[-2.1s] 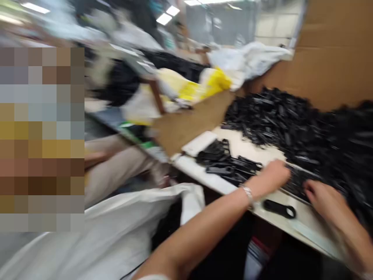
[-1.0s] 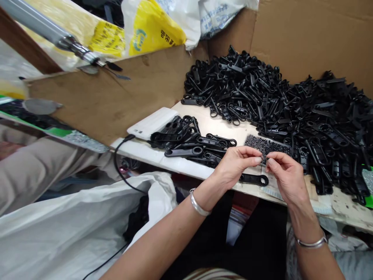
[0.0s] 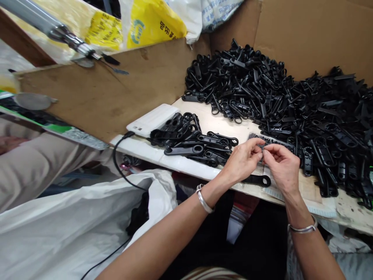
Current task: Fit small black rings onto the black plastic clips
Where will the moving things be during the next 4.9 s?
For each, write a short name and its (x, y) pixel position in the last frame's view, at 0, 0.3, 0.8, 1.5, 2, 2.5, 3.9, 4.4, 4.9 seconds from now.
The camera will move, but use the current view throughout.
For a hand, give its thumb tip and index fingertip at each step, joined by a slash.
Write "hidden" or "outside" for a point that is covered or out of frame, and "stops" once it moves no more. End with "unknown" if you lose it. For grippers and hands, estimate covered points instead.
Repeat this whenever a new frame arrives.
small black ring: (262, 149) (265, 148) (267, 153) (268, 162) (267, 164) (270, 166) hidden hidden hidden
left hand: (260, 155)/(266, 145) (258, 149)/(264, 141) (263, 156)/(268, 146) (266, 165)/(267, 148) (264, 166)/(268, 153) (268, 167)/(271, 160) (249, 186)/(257, 180) (250, 186)/(257, 181) (249, 184)/(256, 185)
right hand: (264, 152)/(264, 149) (265, 148)/(266, 146) (267, 156)/(269, 153) (269, 164)/(269, 161) (268, 166)/(267, 167) (270, 167)/(269, 169) (266, 187)/(266, 194) (267, 185)/(271, 198) (270, 187)/(264, 191)

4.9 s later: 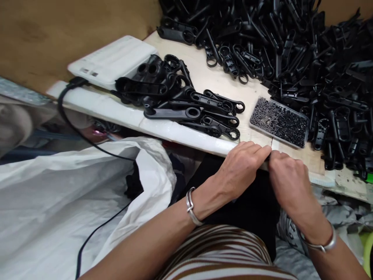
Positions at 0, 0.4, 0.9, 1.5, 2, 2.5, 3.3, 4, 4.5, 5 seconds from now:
black plastic clip: (268, 158) (279, 160) (296, 160) hidden hidden hidden hidden hidden hidden hidden
black plastic clip: hidden hidden hidden hidden hidden hidden (268, 107) (287, 158) (286, 155) (284, 152)
left hand: (257, 158)/(265, 158) (266, 161)/(274, 156) (280, 173)/(291, 168) (235, 124)/(237, 121) (211, 115)/(215, 115) (230, 103)/(231, 107) (232, 125)/(232, 125) (270, 157)/(271, 156) (274, 157)/(271, 159) (270, 156)/(270, 156)
right hand: (281, 161)/(272, 165) (289, 163)/(289, 150) (287, 162)/(286, 149) outside unknown

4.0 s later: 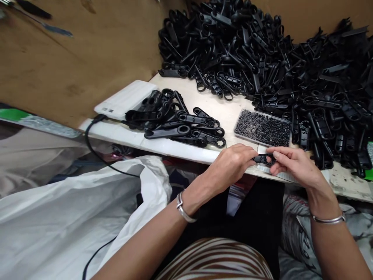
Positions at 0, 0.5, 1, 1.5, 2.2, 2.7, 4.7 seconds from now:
black plastic clip: (262, 159) (260, 156) (255, 154) (253, 155) stops
left hand: (254, 161)/(256, 160) (255, 160)/(254, 163) (252, 160)/(253, 160) (246, 158)/(248, 163) (240, 139)/(241, 144) (255, 136)/(259, 137) (251, 151)/(249, 148)
right hand: (272, 153)/(266, 151) (270, 157)/(269, 149) (266, 154)/(268, 149) (264, 157)/(266, 153) (266, 132)/(262, 134) (267, 133)/(267, 136) unknown

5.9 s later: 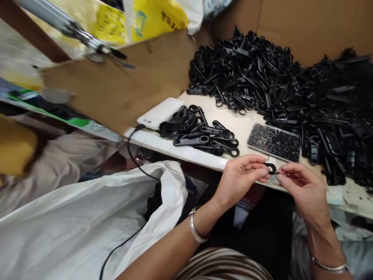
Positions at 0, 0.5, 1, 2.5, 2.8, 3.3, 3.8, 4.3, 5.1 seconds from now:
left hand: (273, 171)/(265, 162) (270, 176)/(269, 165) (267, 178)/(269, 167) (257, 167)/(257, 171) (260, 177)/(260, 179) (260, 177)/(259, 182) (261, 177)/(260, 182) (261, 179)/(259, 183) (260, 174)/(261, 182)
right hand: (277, 175)/(281, 170) (274, 177)/(276, 172) (273, 178)/(270, 178) (282, 175)/(279, 179) (280, 176)/(277, 181) (275, 173)/(274, 182) (270, 173)/(272, 184) (273, 170)/(276, 181) (277, 172)/(273, 178)

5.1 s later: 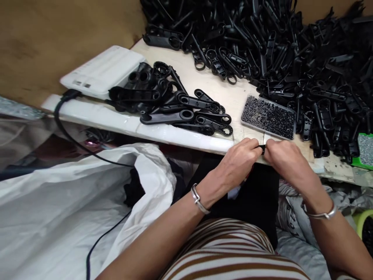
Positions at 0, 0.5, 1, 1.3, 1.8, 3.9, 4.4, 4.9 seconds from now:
black plastic clip: (262, 148) (262, 148) (264, 148) (271, 149) (273, 150) hidden hidden hidden
left hand: (257, 152)/(257, 159) (257, 153)/(258, 159) (254, 150)/(260, 154) (262, 153)/(271, 153) (263, 159)/(273, 157) (217, 113)/(222, 120) (212, 103)/(215, 115) (259, 141)/(261, 150)
right hand: (273, 149)/(268, 155) (271, 149)/(276, 159) (289, 146)/(285, 148) (286, 152)/(280, 142) (285, 152)/(280, 145) unknown

